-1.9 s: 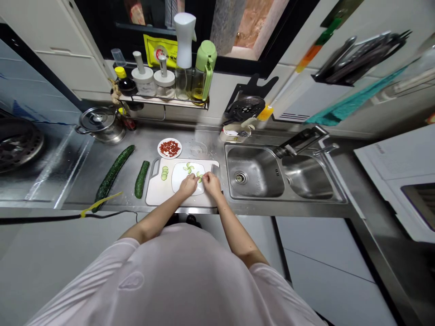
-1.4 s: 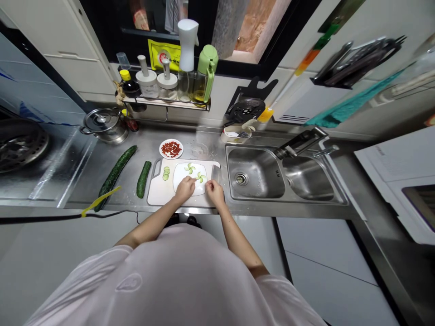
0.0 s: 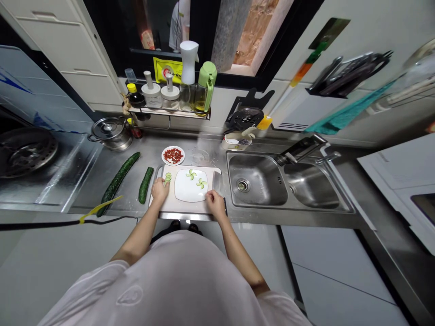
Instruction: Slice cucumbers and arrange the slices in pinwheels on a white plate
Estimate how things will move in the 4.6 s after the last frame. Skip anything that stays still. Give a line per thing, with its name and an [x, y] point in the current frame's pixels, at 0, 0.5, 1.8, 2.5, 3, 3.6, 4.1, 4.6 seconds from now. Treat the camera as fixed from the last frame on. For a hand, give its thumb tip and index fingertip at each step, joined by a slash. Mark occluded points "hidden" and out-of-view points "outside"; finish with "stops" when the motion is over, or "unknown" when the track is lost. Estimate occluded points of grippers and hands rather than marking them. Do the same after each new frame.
thin cucumber slice: [167, 180] [167, 181] hidden [169, 179] [187, 178] [190, 177] stops
right hand: [208, 195]/[206, 196] [207, 196]/[206, 198] [193, 177]/[193, 178] [195, 179]/[195, 180] [190, 174]/[188, 172] [193, 172]/[191, 174] stops

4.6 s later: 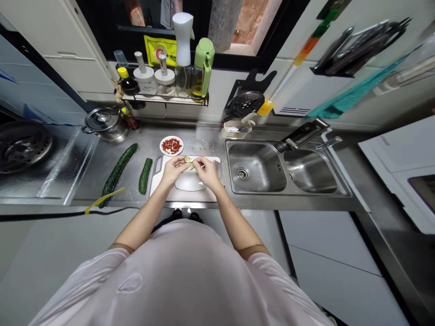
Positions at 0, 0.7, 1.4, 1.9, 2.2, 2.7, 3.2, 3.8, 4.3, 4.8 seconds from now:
thin cucumber slice: [189, 162] [190, 163] [191, 176] [191, 181] stops
left hand: [191, 165]/[188, 159] [191, 166]/[189, 160] [191, 175]/[190, 173] [188, 181]/[189, 178] stops
right hand: [195, 162]/[193, 165] [194, 165]/[193, 168] [195, 178]/[193, 179] [194, 183]/[193, 185] [194, 183]/[193, 185] [193, 186]/[194, 186] stops

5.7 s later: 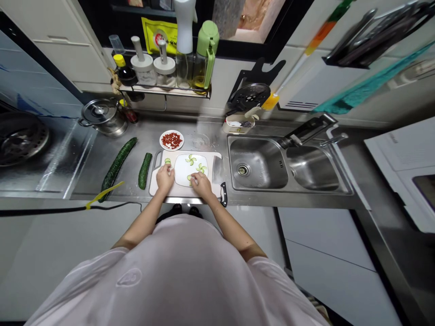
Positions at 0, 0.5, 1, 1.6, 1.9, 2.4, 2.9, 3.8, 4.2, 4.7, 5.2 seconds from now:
thin cucumber slice: [168, 162] [168, 162] [168, 163] [176, 162] [182, 162] [185, 163] [184, 161] [183, 160] [183, 160] [183, 161] [188, 169]
left hand: [173, 170]/[172, 166] [168, 165]/[165, 164] [168, 165]/[167, 164] [175, 163]/[171, 160] [180, 162]/[176, 158] [184, 163]/[179, 158] [177, 155]/[192, 171] [188, 163]/[184, 162] [188, 163]/[182, 160] [188, 164]/[182, 159] [186, 169]/[186, 166]
right hand: [193, 179]/[191, 177] [200, 183]/[197, 182] [200, 184]/[197, 184] [198, 180]/[195, 180] [198, 166]/[196, 164] [187, 158]/[187, 158] [187, 155]/[187, 160] [190, 158]/[190, 161] [190, 159]/[190, 162] [190, 161]/[191, 163] [191, 167]/[192, 168]

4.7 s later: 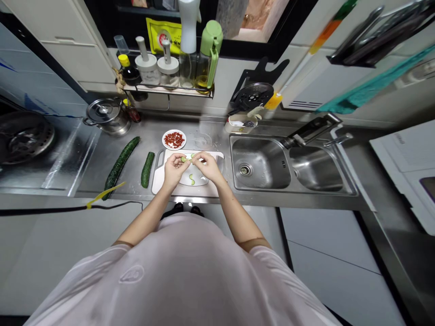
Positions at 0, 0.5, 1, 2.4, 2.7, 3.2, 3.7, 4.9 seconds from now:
thin cucumber slice: [186, 159] [191, 168] [191, 176] stops
left hand: [191, 162]/[185, 157] [189, 168]/[188, 165] [188, 177]/[188, 175] [188, 183]/[193, 181] stops
right hand: [193, 160]/[193, 162] [193, 166]/[194, 167] [195, 175]/[196, 176] [196, 177]/[197, 176] stops

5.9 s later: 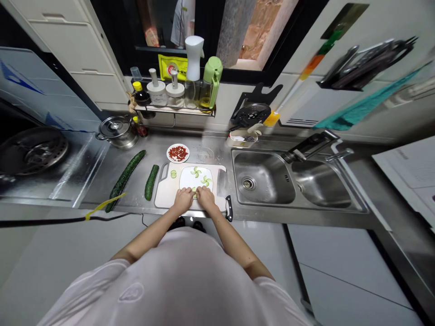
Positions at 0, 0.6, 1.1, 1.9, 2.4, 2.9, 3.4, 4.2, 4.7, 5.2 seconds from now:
thin cucumber slice: [173, 174] [173, 174] [173, 174] [172, 174] [175, 171] [188, 174] stops
left hand: [193, 196]/[196, 194] [182, 184]/[185, 182] [172, 177]/[169, 175] [174, 175]/[172, 174] [174, 170]/[171, 170] [187, 174]/[185, 170] [184, 171]/[186, 177] [189, 174]/[188, 171] stops
right hand: [198, 193]/[197, 192] [202, 189]/[201, 190] [206, 192]/[204, 193] [207, 193]/[204, 195] [200, 184]/[198, 185] [193, 172]/[190, 170] [195, 172]/[192, 174] [194, 174]/[191, 176] stops

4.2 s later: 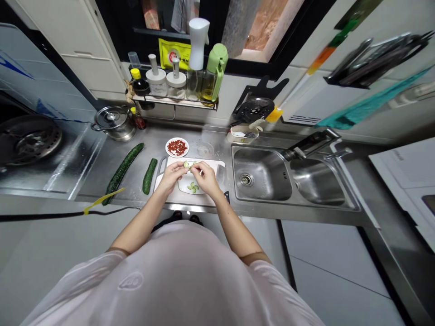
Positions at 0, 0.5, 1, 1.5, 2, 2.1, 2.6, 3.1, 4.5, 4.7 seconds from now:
right hand: [194, 169]/[191, 171] [192, 170]/[192, 172] [193, 171]/[191, 173] [192, 171]/[190, 173] [188, 174]/[187, 176] stops

